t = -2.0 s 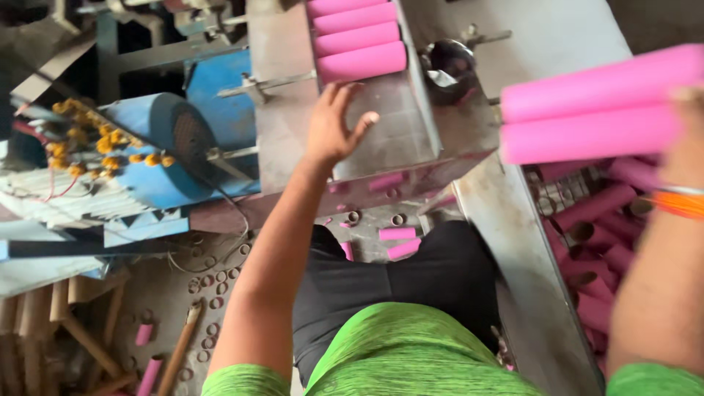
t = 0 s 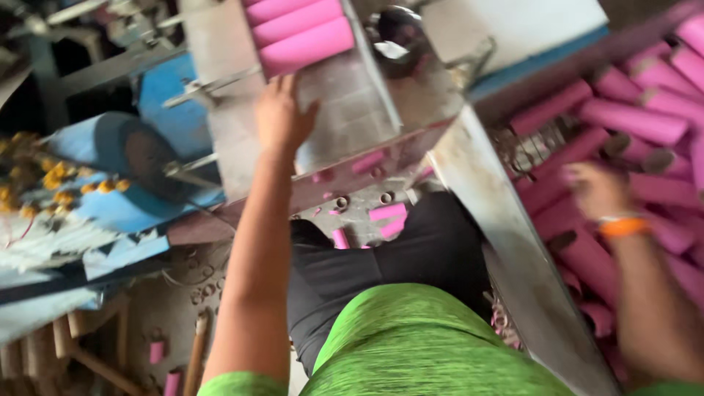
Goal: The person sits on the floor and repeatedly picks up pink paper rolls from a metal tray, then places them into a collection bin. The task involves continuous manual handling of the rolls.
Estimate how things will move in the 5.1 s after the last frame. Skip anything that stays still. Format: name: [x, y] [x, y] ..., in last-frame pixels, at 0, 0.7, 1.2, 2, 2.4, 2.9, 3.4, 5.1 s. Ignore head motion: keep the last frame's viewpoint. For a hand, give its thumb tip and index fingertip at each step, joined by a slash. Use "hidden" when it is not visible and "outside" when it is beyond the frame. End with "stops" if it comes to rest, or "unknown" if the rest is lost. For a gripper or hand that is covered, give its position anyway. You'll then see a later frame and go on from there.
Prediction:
pair of pink paper rolls: hidden [326, 94] [318, 70] [319, 54] [323, 44] [280, 33] [280, 33] hidden
pair of pink paper rolls: hidden hidden hidden hidden hidden [514, 39] [332, 90] [301, 54]
left hand: [316, 105]/[296, 73] [334, 133]/[319, 96] [323, 118]/[302, 79] [316, 106]/[301, 80] [323, 106]/[308, 78] [329, 115]/[293, 72] [326, 130]/[312, 101] [317, 118]/[295, 87]
right hand: [573, 176]/[567, 169] [369, 61]/[374, 52] [614, 197]/[623, 192] [552, 191]/[538, 174] [495, 190]/[488, 185] [572, 21]/outside [393, 41]/[399, 34] [585, 155]/[578, 145]

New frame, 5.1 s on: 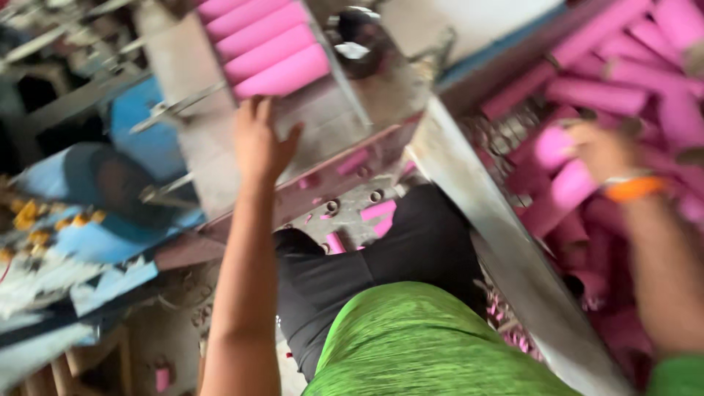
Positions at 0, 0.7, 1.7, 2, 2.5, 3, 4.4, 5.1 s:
pair of pink paper rolls: [277, 64] [257, 42] hidden hidden hidden hidden hidden hidden
pair of pink paper rolls: [563, 171] [312, 90] [285, 80] [287, 64] [285, 65] [278, 54] [278, 54] hidden
pair of pink paper rolls: hidden hidden hidden hidden [518, 166] [565, 88] [309, 95] [300, 56]
left hand: [299, 127]/[273, 98] [302, 135]/[289, 104] [294, 128]/[273, 105] [294, 128]/[278, 103] [300, 125]/[278, 101] [298, 119]/[271, 93] [317, 138]/[298, 94] [315, 123]/[297, 92]
right hand: [565, 142]/[557, 132] [331, 58]/[334, 47] [535, 192]/[562, 163] [555, 187]/[581, 172] [552, 157]/[557, 147] [624, 76]/[620, 66] [550, 158]/[562, 135] [512, 123]/[518, 95]

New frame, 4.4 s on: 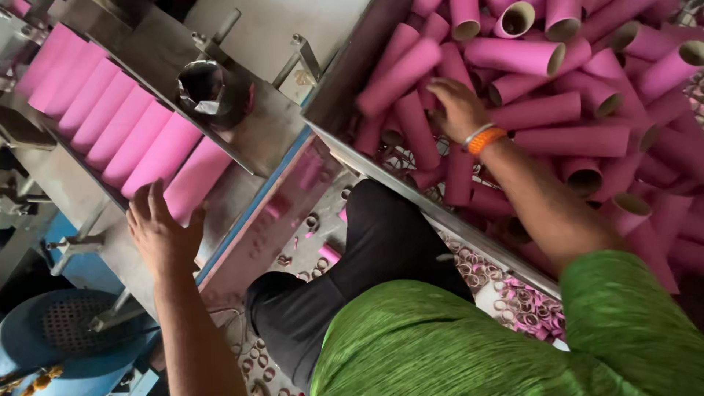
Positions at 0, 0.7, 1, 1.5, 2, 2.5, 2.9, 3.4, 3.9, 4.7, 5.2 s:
pair of pink paper rolls: [181, 167] [146, 141] [126, 151] [126, 151] [126, 151] hidden hidden hidden hidden hidden hidden
pair of pink paper rolls: hidden [378, 88] [371, 87] [165, 180] [178, 184] [161, 165] [167, 160] [110, 156] [67, 194] hidden hidden
pair of pink paper rolls: hidden hidden hidden hidden hidden hidden hidden hidden [158, 145] [28, 266] [45, 228]
left hand: [204, 206]/[158, 180] [190, 197]/[152, 181] [185, 198]/[144, 186] [204, 216]/[157, 195] [203, 220]/[162, 208] [174, 200]/[135, 188] [173, 198]/[141, 193] [167, 200]/[135, 193] [174, 211]/[104, 195] [199, 210]/[127, 189] [170, 213]/[114, 205]
right hand: [433, 111]/[430, 86] [390, 91]/[381, 63] [378, 41]/[358, 16] [183, 133]/[162, 114] [212, 121]/[197, 109] [406, 125]/[397, 90] [385, 134]/[364, 113] [416, 128]/[399, 119] [271, 34]/[262, 27] [391, 74]/[394, 69] [341, 104]/[343, 67]

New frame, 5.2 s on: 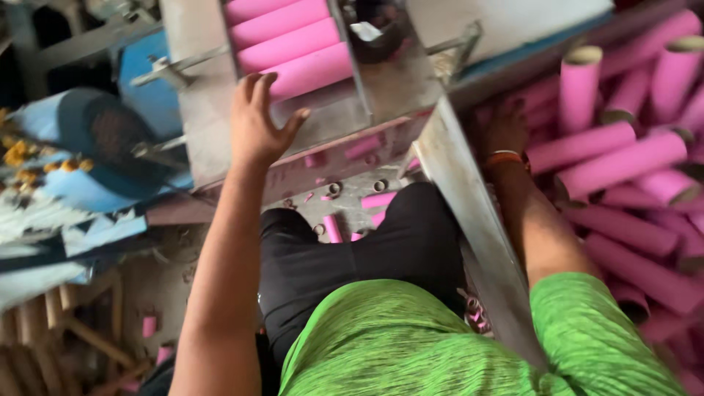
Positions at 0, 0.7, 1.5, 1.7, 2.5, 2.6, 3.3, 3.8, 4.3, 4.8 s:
pair of pink paper rolls: [299, 61] [152, 84] [152, 84] [152, 84] hidden hidden hidden hidden hidden hidden
pair of pink paper rolls: hidden hidden [283, 93] [286, 91] [266, 72] [262, 72] [224, 62] [224, 62] hidden hidden
pair of pink paper rolls: hidden hidden hidden hidden hidden hidden [592, 104] [358, 65] [299, 89] [293, 92]
left hand: [306, 114]/[274, 76] [317, 102]/[285, 70] [307, 120]/[292, 88] [308, 124]/[292, 94] [295, 104]/[261, 73] [300, 104]/[269, 75] [299, 93]/[265, 64] [348, 168]/[302, 97] [305, 137]/[293, 90] [311, 113]/[279, 74]
right hand: [476, 123]/[503, 95] [509, 78]/[494, 58] [390, 50]/[374, 42] [501, 44]/[501, 35] [526, 133]/[527, 102] [516, 148]/[509, 115] [589, 79]/[585, 74] outside [392, 28]/[395, 19] [579, 168]/[597, 160]

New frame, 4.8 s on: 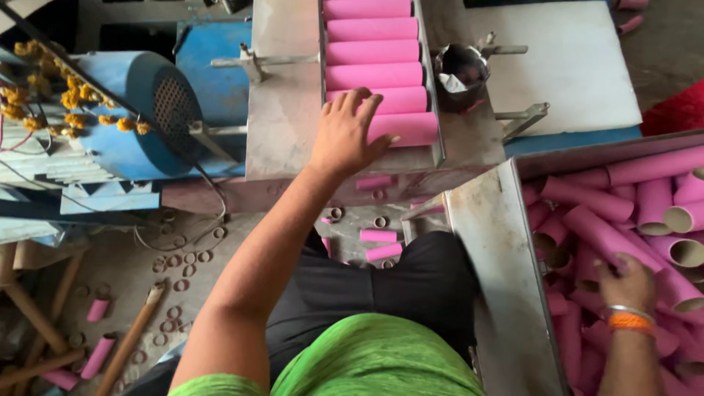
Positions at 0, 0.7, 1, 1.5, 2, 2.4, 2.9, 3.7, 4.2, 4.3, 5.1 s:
pair of pink paper rolls: [385, 116] [369, 90] [372, 77] [372, 77] [372, 77] hidden hidden hidden hidden hidden hidden
single pink paper roll: hidden hidden [592, 193] [408, 123] [375, 127] [383, 126] [376, 107] [364, 76] [364, 76] [364, 76] hidden
pair of pink paper rolls: hidden hidden hidden hidden hidden hidden [621, 271] [386, 124] [377, 125] [373, 124] [386, 102]
left hand: [393, 138]/[377, 96] [373, 126]/[354, 96] [386, 140]/[367, 99] [386, 167]/[373, 94] [352, 150]/[357, 115] [367, 147]/[371, 107] [363, 149]/[362, 113] [364, 159]/[371, 112] [358, 162]/[370, 123] [363, 164]/[371, 120] [358, 135]/[354, 106]
right hand: [596, 258]/[612, 255] [548, 239]/[566, 204] [608, 176]/[652, 160] [439, 100]/[458, 96] [503, 224]/[513, 213] [584, 300]/[610, 284] [669, 299]/[669, 283] [419, 109]/[408, 95] [516, 158]/[513, 139] [538, 197]/[536, 178] [495, 238]/[501, 231]

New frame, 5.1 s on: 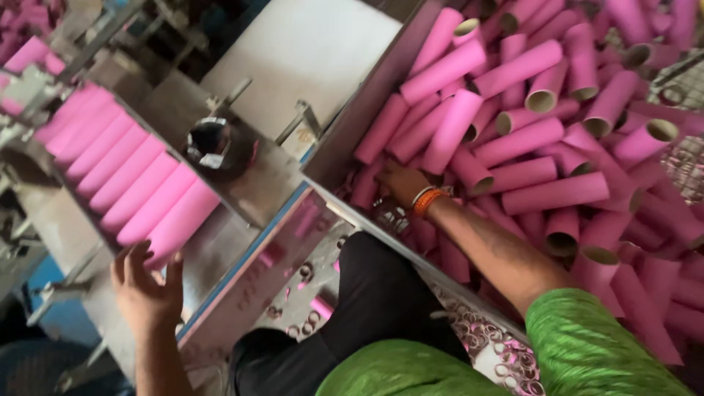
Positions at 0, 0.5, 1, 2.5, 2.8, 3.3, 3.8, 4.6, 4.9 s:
pair of pink paper rolls: [171, 215] [168, 210] [152, 204] hidden hidden hidden hidden hidden hidden
pair of pink paper rolls: hidden [443, 154] [449, 145] [193, 219] [179, 218] [178, 211] [138, 208] stops
pair of pink paper rolls: hidden hidden hidden [552, 184] [547, 191] [506, 184] [444, 109] [181, 238] [183, 233]
left hand: [179, 255]/[149, 244] [179, 248]/[149, 240] [182, 246]/[153, 236] [215, 252]/[177, 224] [192, 255]/[159, 245] [193, 250]/[163, 242] [182, 254]/[154, 245] [217, 264]/[188, 241] [212, 268]/[178, 236]
right hand: [383, 185]/[382, 175] [442, 136]/[433, 117] [465, 122]/[485, 96] [485, 231]/[479, 214] [563, 182]/[585, 158] [540, 166]/[546, 150] [498, 82]/[498, 55] [270, 158]/[267, 146] [451, 182]/[453, 172]

